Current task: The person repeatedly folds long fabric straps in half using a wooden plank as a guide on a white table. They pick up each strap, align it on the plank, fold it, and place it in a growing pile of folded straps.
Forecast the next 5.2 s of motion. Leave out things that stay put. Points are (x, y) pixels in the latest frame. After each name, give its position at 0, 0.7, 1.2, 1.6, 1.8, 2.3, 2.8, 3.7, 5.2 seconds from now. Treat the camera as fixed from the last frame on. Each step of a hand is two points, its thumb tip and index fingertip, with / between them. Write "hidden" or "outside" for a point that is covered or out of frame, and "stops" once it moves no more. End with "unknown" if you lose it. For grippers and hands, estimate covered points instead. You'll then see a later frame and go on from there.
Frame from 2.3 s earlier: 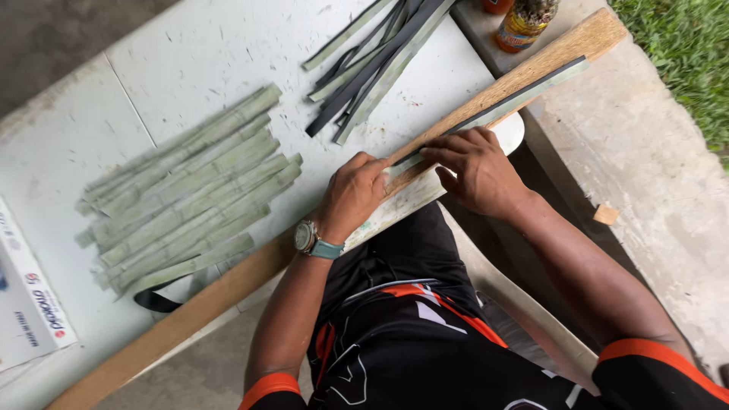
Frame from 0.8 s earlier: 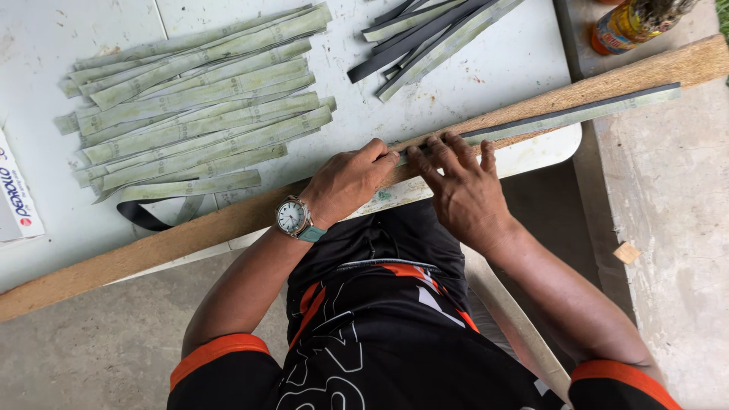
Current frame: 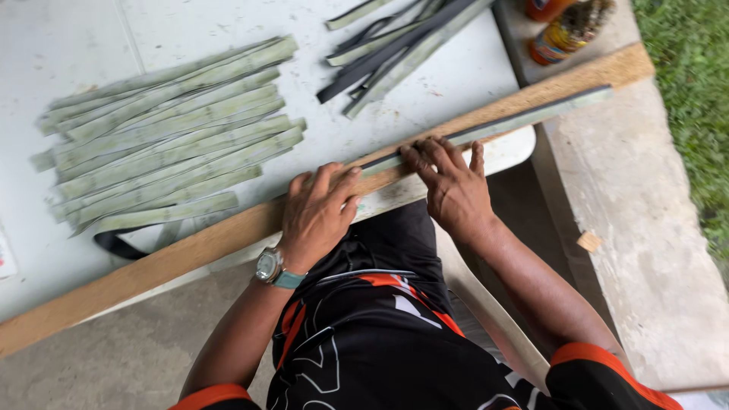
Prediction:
green and black fabric strap: (478, 131) (469, 140) (483, 131) (456, 48) (455, 22) (423, 29) (423, 29) hidden hidden
green and black fabric strap: (182, 88) (182, 88) (182, 88) (182, 88) (182, 88) (182, 88) (175, 84) (265, 67) (345, 187)
green and black fabric strap: hidden hidden hidden hidden hidden hidden hidden (210, 113) (232, 128)
green and black fabric strap: hidden hidden hidden hidden hidden hidden hidden (169, 126) (207, 118)
left hand: (358, 201)/(356, 170) (350, 200)/(345, 179) (360, 177)/(360, 170) (313, 155)/(311, 141) (306, 193)/(303, 186) (301, 214)/(295, 213) (263, 157)/(245, 134) (275, 120)/(250, 73) (460, 135)/(468, 122)
right hand: (433, 175)/(406, 144) (584, 149)/(573, 96) (601, 80)/(599, 75) outside outside (295, 47)/(287, 30) (284, 23)/(283, 18) outside (484, 128)/(482, 120)

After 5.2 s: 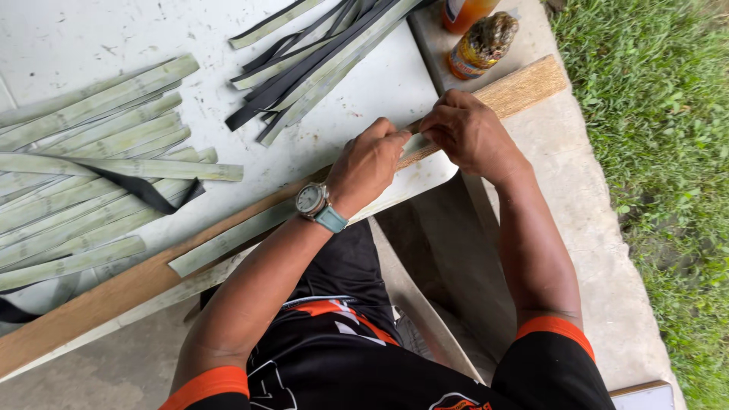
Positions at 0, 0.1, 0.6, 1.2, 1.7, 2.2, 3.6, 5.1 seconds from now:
green and black fabric strap: (290, 210) (286, 212) (287, 205) (295, 204) (302, 203) (329, 189) (338, 186) (336, 179)
left hand: (402, 147)/(410, 132) (398, 147)/(407, 133) (400, 154)/(399, 144) (404, 155)/(402, 150) (390, 162)/(392, 153) (383, 169)/(387, 158) (341, 192)/(346, 177) (347, 184)/(354, 166)
right hand: (429, 135)/(426, 127) (426, 136)/(423, 131) (447, 148)/(431, 132) (449, 168)/(421, 134) (440, 169)/(415, 131) (425, 183)/(405, 142) (388, 202)/(362, 164) (468, 105)/(450, 102)

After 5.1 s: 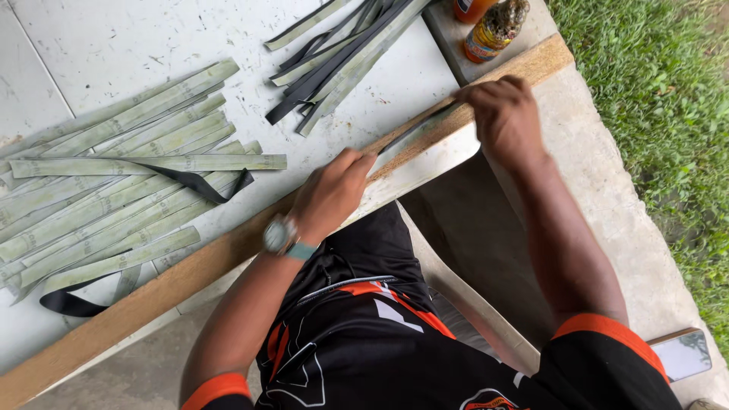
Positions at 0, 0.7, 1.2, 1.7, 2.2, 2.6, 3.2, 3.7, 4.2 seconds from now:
green and black fabric strap: (353, 171) (390, 151) (392, 149) (380, 147) (381, 142) (386, 137) (382, 142) (387, 143) (402, 133)
left hand: (364, 174)/(370, 157) (357, 177)/(365, 162) (352, 180)/(359, 164) (347, 177)/(347, 179) (339, 182)/(342, 171) (331, 189)/(337, 176) (315, 204)/(315, 191) (294, 228)/(298, 211) (311, 224)/(307, 195)
right hand: (472, 98)/(455, 97) (407, 185)/(383, 150) (398, 183)/(374, 154) (394, 186)/(366, 155) (391, 190)/(365, 153) (381, 186)/(356, 156) (367, 201)/(337, 174) (355, 213)/(317, 188) (414, 156)/(387, 127)

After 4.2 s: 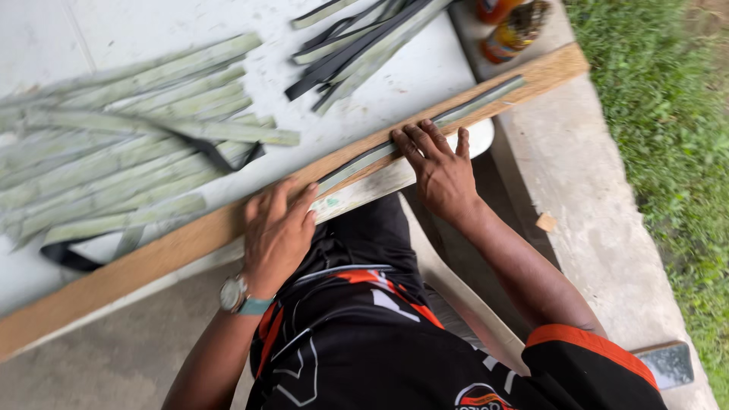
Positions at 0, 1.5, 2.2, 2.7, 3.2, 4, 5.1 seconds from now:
green and black fabric strap: (419, 130) (424, 47) (420, 8) (406, 27) (399, 22) stops
green and black fabric strap: (194, 141) (194, 141) (194, 141) (194, 141) (194, 141) (194, 141) (129, 81)
left hand: (314, 215)/(312, 186) (305, 161)/(302, 155) (362, 114)/(377, 114) (393, 167)/(408, 165) outside/(562, 405) (312, 254)/(301, 211) (113, 102)/(103, 84)
right hand: (420, 157)/(396, 127) outside outside (404, 49)/(393, 17) (368, 52)/(352, 31) (229, 48)/(215, 34) (242, 58)/(239, 45)

